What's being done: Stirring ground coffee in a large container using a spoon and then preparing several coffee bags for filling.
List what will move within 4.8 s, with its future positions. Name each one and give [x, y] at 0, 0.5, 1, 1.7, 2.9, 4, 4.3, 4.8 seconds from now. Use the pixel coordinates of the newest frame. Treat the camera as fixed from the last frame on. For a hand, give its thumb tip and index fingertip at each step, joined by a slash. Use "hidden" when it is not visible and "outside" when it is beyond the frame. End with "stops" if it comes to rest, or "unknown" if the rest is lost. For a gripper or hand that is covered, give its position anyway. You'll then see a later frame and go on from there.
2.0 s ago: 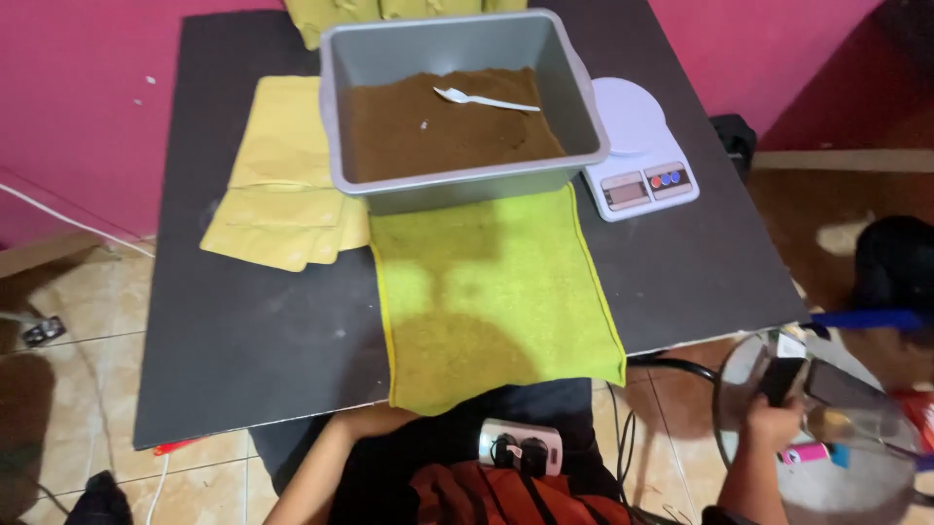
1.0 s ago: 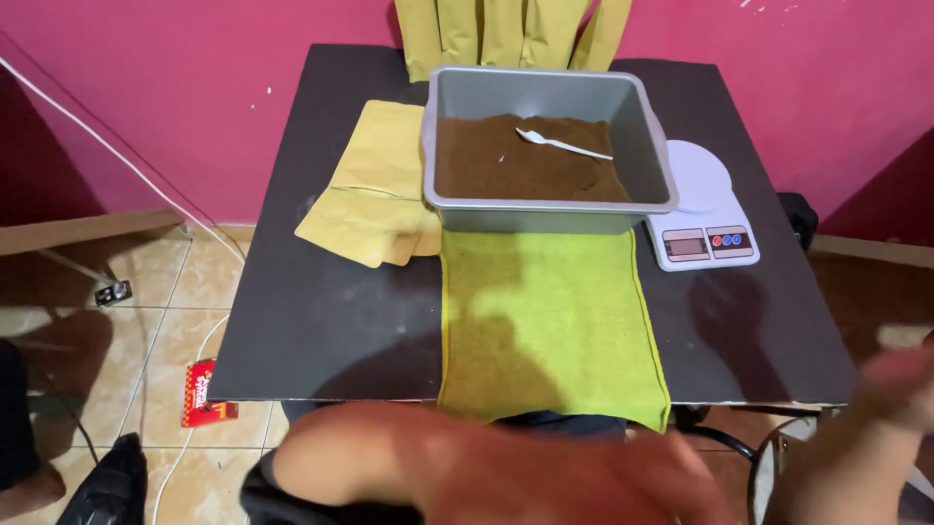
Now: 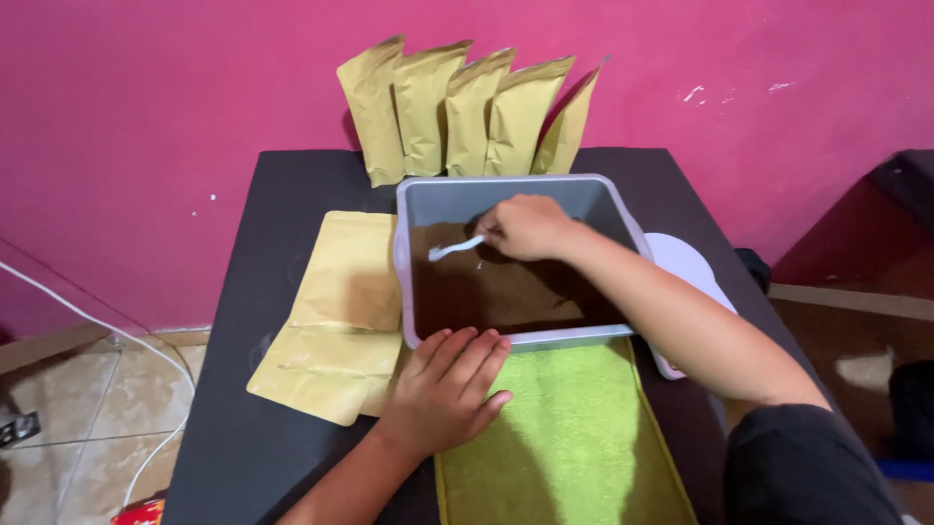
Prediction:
white plastic spoon: [464, 245] [479, 215] [441, 236] [504, 312] [466, 249] [503, 249] [446, 237] [577, 219]
right hand: [488, 235]/[481, 241] [511, 206]/[504, 205] [476, 232]/[465, 236] [529, 285]/[525, 296] [475, 228]/[481, 224] [505, 232]/[511, 226] [466, 216]/[469, 215] [593, 192]/[602, 190]

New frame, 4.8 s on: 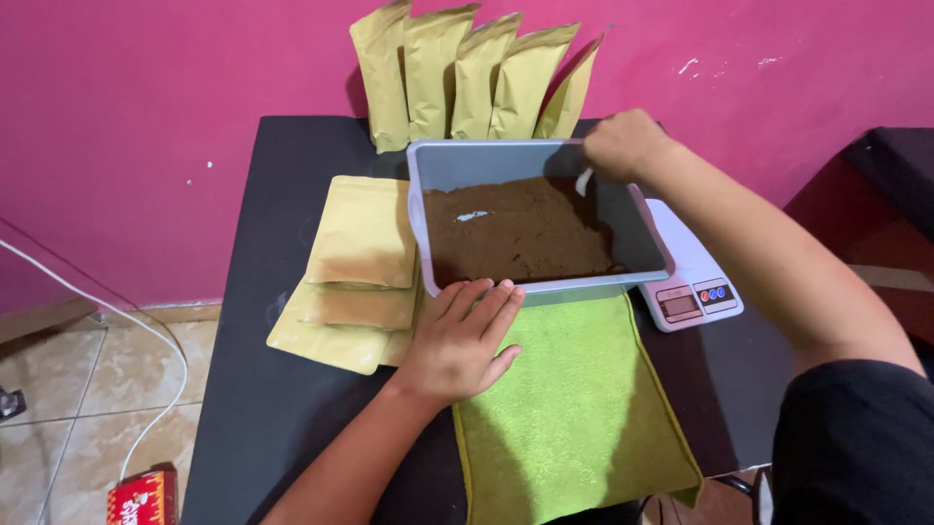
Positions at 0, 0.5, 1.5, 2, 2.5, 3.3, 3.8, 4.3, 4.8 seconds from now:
white plastic spoon: [587, 178] [502, 187] [569, 187] [466, 175] [497, 175] [562, 193] [476, 196] [516, 184] [573, 213]
right hand: [595, 159]/[603, 156] [500, 177]/[513, 171] [578, 167]/[582, 166] [479, 164]/[482, 162] [514, 162]/[510, 161] [562, 183]/[567, 174] [474, 186]/[478, 187] [529, 163]/[531, 169] [586, 200]/[590, 198]

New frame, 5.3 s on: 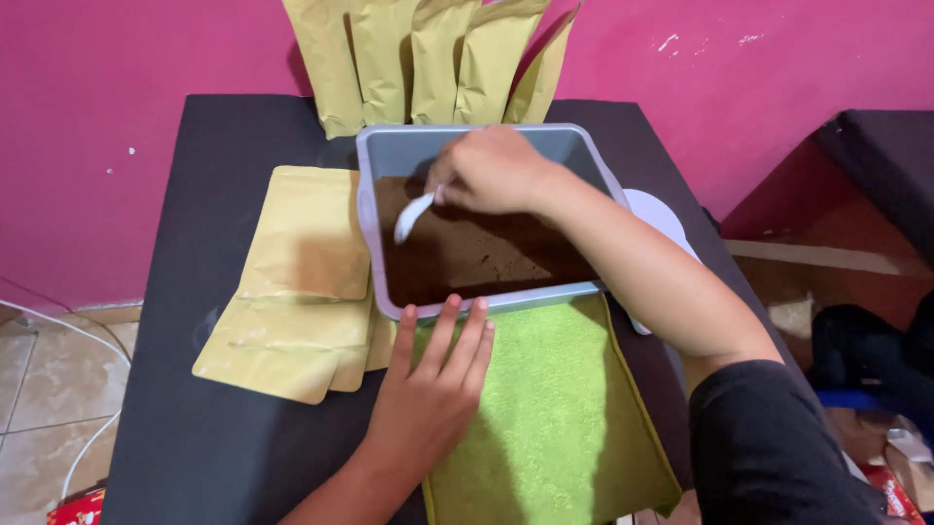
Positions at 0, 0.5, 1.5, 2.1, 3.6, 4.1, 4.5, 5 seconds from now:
white plastic spoon: [420, 207] [468, 181] [527, 181] [539, 192] [506, 221] [494, 191] [450, 199] [442, 234]
left hand: [466, 365]/[490, 321] [487, 377]/[480, 332] [480, 373]/[469, 355] [477, 371]/[463, 351] [472, 365]/[461, 358] stops
right hand: [438, 195]/[433, 199] [494, 155]/[487, 162] [568, 168]/[556, 157] [560, 180]/[554, 180] [514, 208]/[510, 201] [515, 173]/[514, 170] [469, 185]/[465, 183] [457, 217]/[455, 218]

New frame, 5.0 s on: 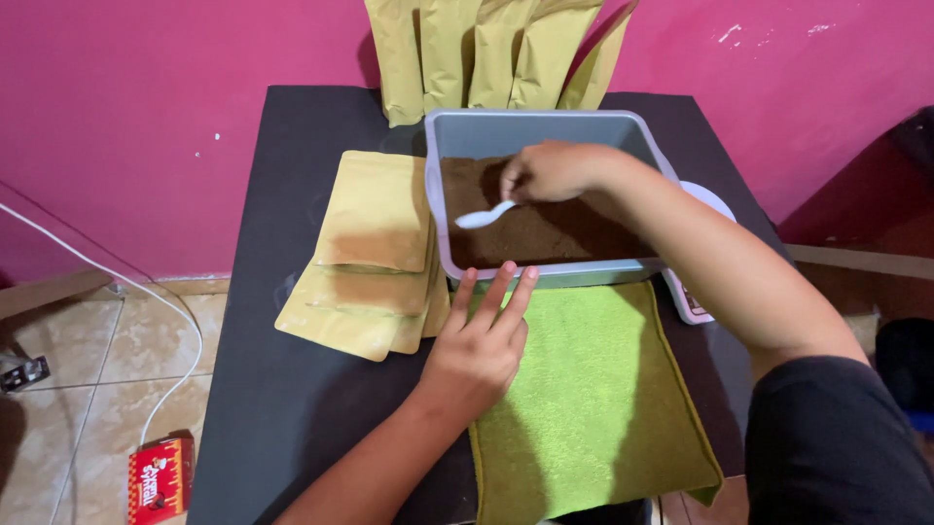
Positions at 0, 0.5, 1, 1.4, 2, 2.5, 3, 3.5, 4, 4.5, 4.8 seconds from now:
white plastic spoon: [492, 214] [513, 225] [505, 167] [592, 169] [600, 167] [625, 173] [638, 253] [546, 225] [489, 170] [485, 146] [511, 160]
left hand: [517, 329]/[512, 324] [519, 331]/[511, 328] [522, 335]/[507, 328] [519, 331]/[507, 334] [517, 333]/[505, 334] [518, 336]/[506, 332] [516, 331]/[502, 338] [523, 330]/[509, 331] [512, 333]/[505, 343] [515, 336]/[509, 335] [523, 347]/[513, 325]
right hand: [507, 199]/[504, 201] [536, 210]/[524, 209] [530, 164]/[525, 161] [626, 182]/[622, 179] [629, 190]/[631, 197] [663, 170]/[668, 178] [676, 230]/[674, 256] [566, 197]/[584, 210] [512, 148]/[503, 158] [521, 139]/[508, 137] [536, 146]/[538, 145]

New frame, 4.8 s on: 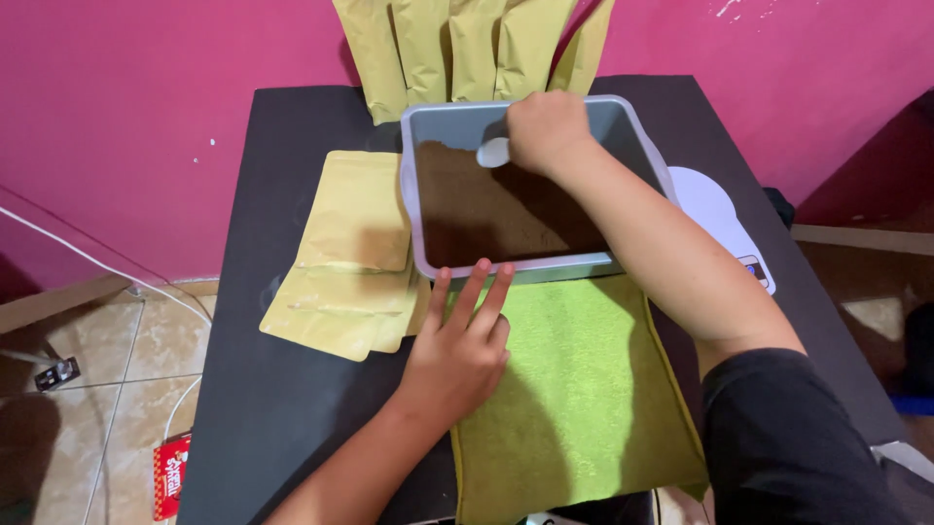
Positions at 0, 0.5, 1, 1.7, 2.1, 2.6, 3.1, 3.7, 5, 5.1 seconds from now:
white plastic spoon: [498, 150] [455, 144] [450, 152] [532, 151] [565, 142] [552, 147] [448, 166] [455, 194] [597, 131] [604, 122]
left hand: [506, 341]/[494, 320] [507, 344]/[494, 320] [505, 343]/[494, 322] [503, 330]/[492, 327] [501, 324]/[489, 330] [508, 338]/[518, 301] [512, 337]/[532, 281] [509, 340]/[517, 294] [499, 330]/[487, 328] [498, 330]/[488, 328]
right hand: [522, 134]/[525, 132] [483, 140]/[471, 140] [477, 145]/[469, 148] [560, 134]/[555, 130] [595, 123]/[597, 115] [582, 129]/[582, 130] [469, 163]/[465, 166] [474, 188]/[471, 190] [614, 129]/[629, 118] [628, 112]/[646, 111]

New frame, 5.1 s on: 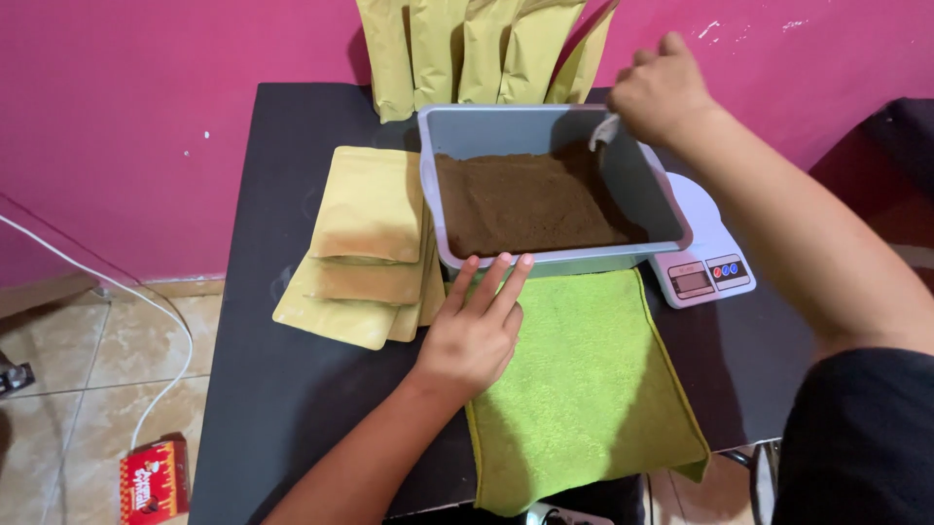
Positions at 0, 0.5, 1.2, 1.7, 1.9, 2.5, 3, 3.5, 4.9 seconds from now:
white plastic spoon: [606, 128] [583, 166] [550, 221] [563, 206] [518, 153] [539, 170] [536, 208] [613, 167] [609, 196]
left hand: [514, 319]/[503, 317] [510, 320]/[506, 307] [513, 315]/[508, 304] [516, 308]/[502, 320] [516, 309]/[502, 322] [514, 314]/[506, 307] [510, 316]/[501, 314] [507, 320]/[503, 307] [556, 402]/[570, 341]
right hand: [628, 120]/[645, 119] [580, 153]/[584, 148] [587, 208]/[581, 208] [587, 187]/[572, 194] [552, 143]/[532, 144] [557, 153]/[549, 152] [557, 199]/[542, 199] [638, 142]/[637, 143] [656, 220]/[635, 205]

